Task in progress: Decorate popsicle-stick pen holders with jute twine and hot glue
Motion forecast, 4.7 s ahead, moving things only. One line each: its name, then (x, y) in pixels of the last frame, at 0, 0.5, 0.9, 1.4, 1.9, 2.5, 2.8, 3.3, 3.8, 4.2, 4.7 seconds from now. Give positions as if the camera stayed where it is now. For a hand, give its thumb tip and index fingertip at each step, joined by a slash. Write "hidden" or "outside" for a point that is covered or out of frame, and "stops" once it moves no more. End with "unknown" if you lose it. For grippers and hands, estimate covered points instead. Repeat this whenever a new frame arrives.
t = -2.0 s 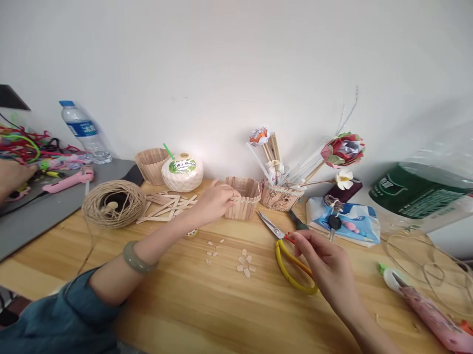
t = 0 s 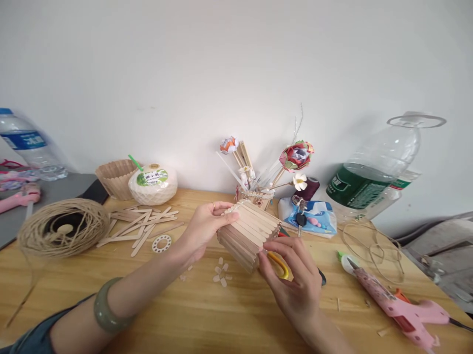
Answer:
popsicle-stick pen holder with twine trim: (248, 234) (246, 216) (254, 244) (254, 240) (228, 216) (240, 229) (246, 230) (248, 240) (235, 237) (247, 218) (233, 217)
left hand: (244, 213)/(237, 208) (237, 219)/(239, 199) (245, 244)/(256, 232) (243, 241)/(257, 234) (221, 217)/(230, 212) (227, 227)/(235, 219) (237, 241)/(240, 198) (243, 241)/(243, 210) (235, 226)/(238, 209) (227, 208)/(229, 198) (222, 222)/(220, 194)
right hand: (264, 249)/(263, 249) (276, 235)/(276, 239) (270, 238)/(267, 237) (275, 238)/(272, 238) (325, 215)/(328, 216) (272, 240)/(269, 206) (249, 246)/(257, 208) (266, 235)/(259, 210) (252, 240)/(258, 210) (252, 232)/(244, 228) (242, 236)/(241, 222)

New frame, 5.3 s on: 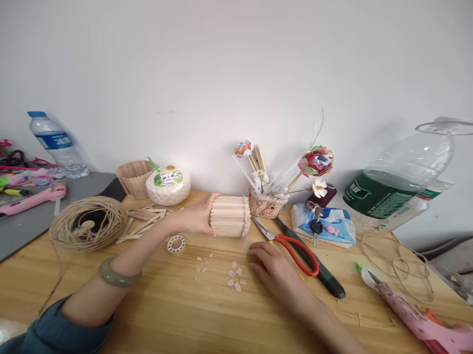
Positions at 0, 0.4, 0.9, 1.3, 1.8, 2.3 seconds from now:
popsicle-stick pen holder with twine trim: (230, 216) (233, 216) (245, 222) (263, 226) (265, 232) (265, 234)
red and yellow handled scissors: (288, 251) (287, 252) (304, 257) (318, 266) stops
dark green utility knife: (316, 264) (316, 264) (333, 269) (327, 267) stops
left hand: (216, 235)/(225, 198) (220, 237)/(225, 198) (233, 245)/(234, 202) (255, 243)/(250, 216) (259, 251)/(255, 218) (263, 242)/(249, 213)
right hand: (255, 261)/(247, 261) (271, 251)/(264, 244) (280, 246)/(275, 239) (271, 247)/(278, 213) (280, 242)/(267, 221) (270, 249)/(266, 219)

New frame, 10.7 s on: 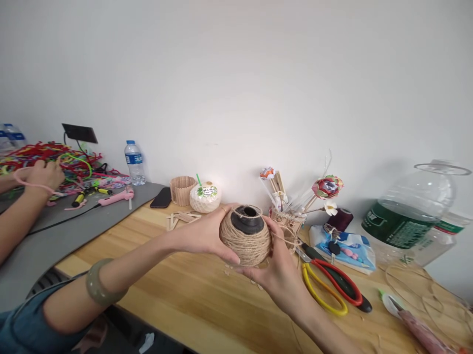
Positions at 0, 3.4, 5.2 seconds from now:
ball of jute twine: (245, 236) (238, 210) (238, 210)
left hand: (241, 269)/(250, 211) (253, 263)/(254, 272) (201, 221)/(203, 214)

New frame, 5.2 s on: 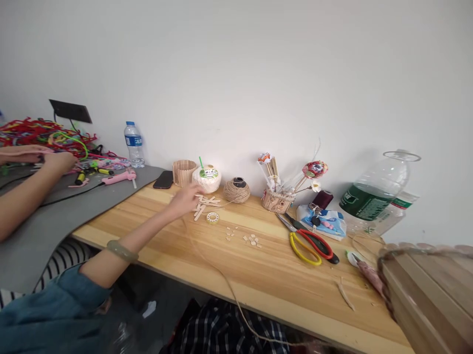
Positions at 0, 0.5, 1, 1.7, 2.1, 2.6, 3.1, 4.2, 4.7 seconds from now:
popsicle-stick pen holder with twine trim: hidden hidden (294, 265) (259, 229) (256, 230) (257, 219) (259, 219) (259, 225) (259, 226)
left hand: (207, 196)/(209, 191) (264, 252)/(256, 225) (275, 230)/(270, 217) (262, 219)/(260, 219) (259, 218)/(258, 218) (245, 211)/(243, 210) (252, 229)/(248, 235) (242, 233)/(232, 239) (242, 234)/(231, 240)

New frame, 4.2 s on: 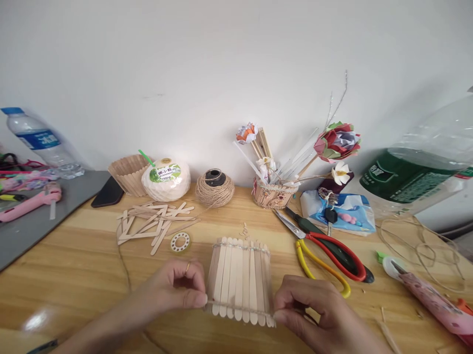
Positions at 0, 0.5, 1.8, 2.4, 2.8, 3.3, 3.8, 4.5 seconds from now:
popsicle-stick pen holder with twine trim: (240, 281) (240, 281) (246, 290) (245, 283) (242, 313) (238, 312) (251, 336) outside
left hand: (210, 299)/(196, 305) (211, 300)/(197, 304) outside/(228, 245) (263, 333)/(235, 248) (239, 310)/(238, 291) outside/(246, 317) outside outside/(237, 296)
right hand: (271, 305)/(282, 328) (271, 309)/(281, 329) (283, 311)/(279, 298) (272, 319)/(263, 333) (295, 306)/(294, 321) (307, 341)/(290, 323) outside/(279, 257) outside/(288, 296)

